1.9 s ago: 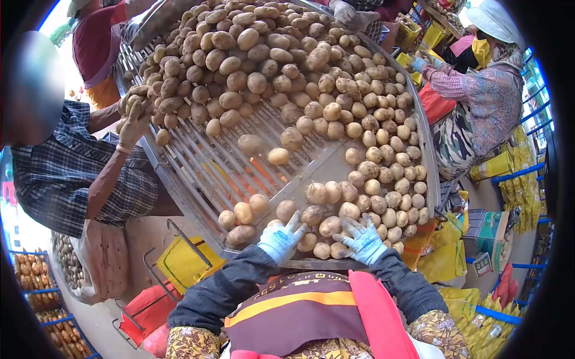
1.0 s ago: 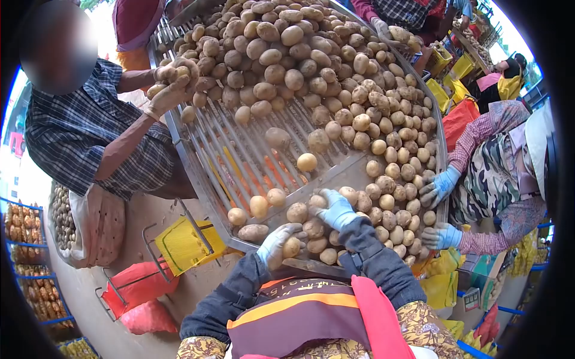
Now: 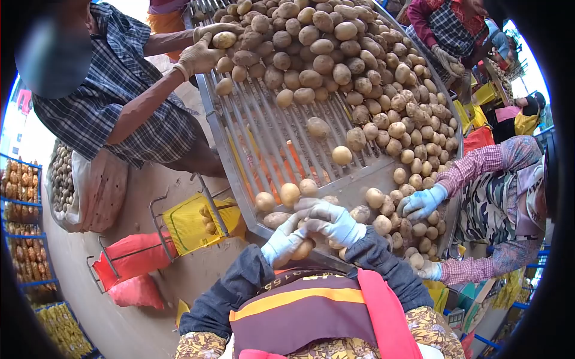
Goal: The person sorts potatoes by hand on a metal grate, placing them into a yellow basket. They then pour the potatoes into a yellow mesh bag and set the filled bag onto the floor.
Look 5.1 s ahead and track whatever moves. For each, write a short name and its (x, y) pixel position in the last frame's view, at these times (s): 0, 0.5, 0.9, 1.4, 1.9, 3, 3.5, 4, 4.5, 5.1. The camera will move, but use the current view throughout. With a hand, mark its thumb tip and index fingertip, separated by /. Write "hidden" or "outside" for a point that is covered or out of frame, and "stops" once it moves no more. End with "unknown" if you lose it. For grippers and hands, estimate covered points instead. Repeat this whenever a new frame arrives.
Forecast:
oblong brown potato: hidden hidden hidden hidden hidden (379, 226) (357, 211) hidden hidden hidden
large smooth pale potato: hidden hidden hidden hidden hidden hidden hidden hidden (344, 30) (333, 50)
left hand: (310, 223)/(313, 212) (238, 223)/(215, 196) (311, 226)/(321, 206) (329, 217)/(331, 193) (323, 242)/(326, 210) (354, 232)/(371, 216) (359, 197)/(357, 197) (196, 224)/(187, 223) (286, 52)/(280, 31) (335, 69)/(326, 51)
right hand: (310, 221)/(303, 215) (282, 214)/(280, 180) (352, 241)/(355, 217) (353, 231)/(354, 213) (363, 283)/(364, 265) (409, 237)/(419, 224) (383, 204)/(389, 193) (354, 111)/(355, 102) (341, 39)/(352, 28) (331, 57)/(331, 42)

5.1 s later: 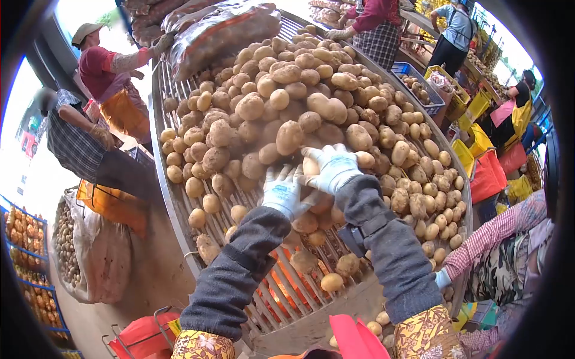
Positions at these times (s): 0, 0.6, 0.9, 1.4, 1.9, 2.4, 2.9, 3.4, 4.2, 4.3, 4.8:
large smooth pale potato: (312, 167) (351, 309) (360, 331) (346, 350) outside hidden hidden hidden hidden hidden hidden
large mottled potato: hidden hidden hidden hidden hidden hidden hidden (301, 349) (321, 351) (314, 342) (312, 357)
left hand: (316, 195)/(303, 166) (323, 343)/(340, 321) (340, 353)/(349, 335) outside/(350, 338) (280, 355)/(300, 351) (206, 341)/(192, 332) (291, 341)/(292, 320) outside/(329, 348) (326, 356)/(318, 342) (322, 353)/(307, 337) outside/(312, 352)
right hand: (309, 181)/(308, 151) (352, 324)/(360, 296) (360, 339)/(359, 323) (362, 337)/(343, 342) (313, 352)/(312, 347) (265, 307)/(258, 288) (300, 344)/(293, 333) outside/(330, 355) (329, 331)/(328, 328) (326, 330)/(318, 333) outside/(309, 352)

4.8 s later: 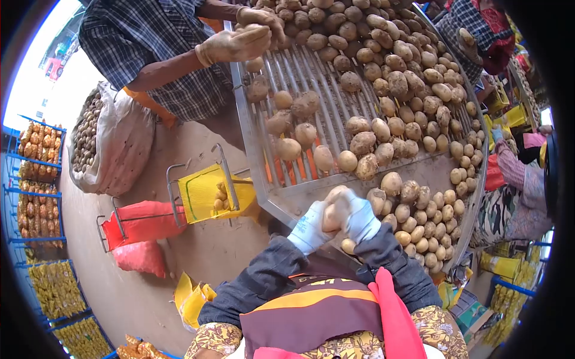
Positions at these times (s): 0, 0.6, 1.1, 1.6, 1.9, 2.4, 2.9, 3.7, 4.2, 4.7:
large mottled potato: (334, 212) hidden hidden hidden hidden hidden hidden (204, 217) (294, 238) (322, 249)
left hand: (337, 233)/(335, 206) (318, 189)/(309, 157) (215, 204)/(214, 203) (225, 188)/(224, 181) (221, 187)/(219, 180) (223, 190)/(220, 185) (223, 185)/(220, 181) (184, 230)/(203, 207) (290, 258)/(294, 219) (312, 262)/(323, 228)
right hand: (329, 210)/(334, 201) (315, 238)/(322, 223) (295, 222)/(299, 213) (299, 223)/(302, 218) (297, 222)/(299, 218) (301, 222)/(306, 221) (306, 223)/(316, 223) (297, 224)/(300, 216) (301, 240)/(311, 220) (344, 223)/(339, 219)

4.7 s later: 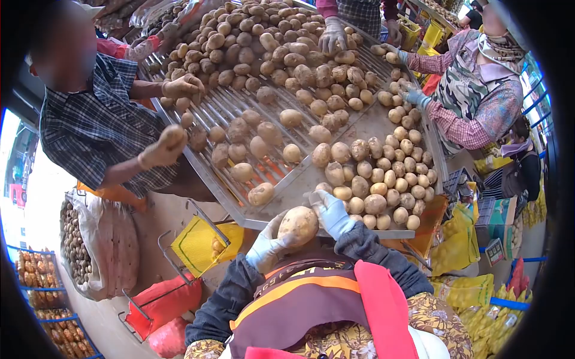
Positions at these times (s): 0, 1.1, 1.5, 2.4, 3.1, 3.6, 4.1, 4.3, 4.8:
large mottled potato: (298, 226) (311, 217) (288, 225) hidden hidden hidden hidden hidden hidden
large pinkish potato: hidden hidden hidden hidden (334, 169) (329, 186) (323, 204) (328, 211) (309, 200)
round dirt-patched potato: hidden hidden hidden hidden (355, 145) (341, 171) (341, 179) (333, 177) (314, 170)
left hand: (291, 236)/(292, 211) (299, 234)/(277, 198) (300, 245)/(277, 208) (314, 209)/(317, 185) (322, 155)/(334, 155) (334, 171)/(338, 168) (321, 176)/(341, 193) (328, 179)/(338, 191) (293, 164)/(326, 177)
right hand: (308, 199)/(304, 199) (324, 191)/(307, 193) (296, 201)/(280, 201) (347, 212)/(351, 198) (350, 149)/(352, 135) (351, 156)/(336, 153) (339, 174)/(336, 157) (331, 173)/(336, 175) (313, 175)/(312, 155)

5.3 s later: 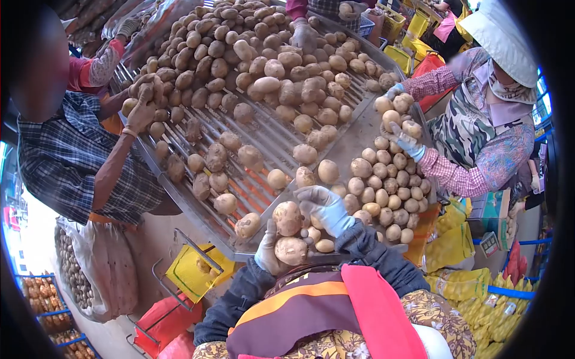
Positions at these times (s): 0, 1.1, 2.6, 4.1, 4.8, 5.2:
round tan potato: (329, 171) (350, 206) hidden hidden hidden hidden
left hand: (263, 220)/(302, 217) (346, 231)/(341, 189) (277, 255)/(268, 232) (327, 218)/(323, 222) (360, 183)/(358, 185) (376, 184)/(378, 165)
right hand: (300, 204)/(298, 197) (354, 187)/(340, 190) (325, 182)/(334, 165) (361, 237)/(361, 221) (378, 182)/(379, 180) (402, 156)/(405, 146)

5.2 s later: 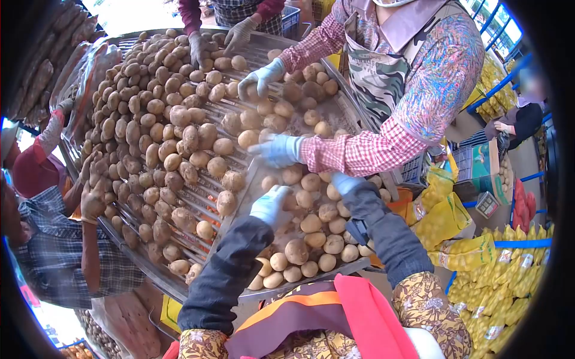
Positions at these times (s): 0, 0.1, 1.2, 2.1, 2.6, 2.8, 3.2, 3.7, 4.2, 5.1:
three small pale potatoes: hidden hidden hidden (251, 256) (243, 265) (241, 255) (214, 270) (228, 302) (230, 311) outside
handful of small potatoes: hidden hidden hidden hidden hidden hidden (313, 190) hidden hidden (187, 352)
left hand: (291, 214)/(290, 191) (297, 213)/(303, 190) (300, 225)/(312, 218) (225, 243)/(249, 226) (220, 255)/(235, 240) (222, 242)/(237, 229) (190, 263)/(204, 247) (205, 296)/(215, 281) (210, 306)/(218, 291) outside/(186, 358)
right hand: (330, 164)/(331, 150) (325, 163)/(325, 150) (333, 137)/(334, 124) (303, 162)/(305, 150) (282, 147)/(278, 134) (286, 151)/(282, 139) (318, 183)/(302, 175) (274, 256)/(268, 246) (269, 255)/(265, 235) (173, 346)/(182, 347)

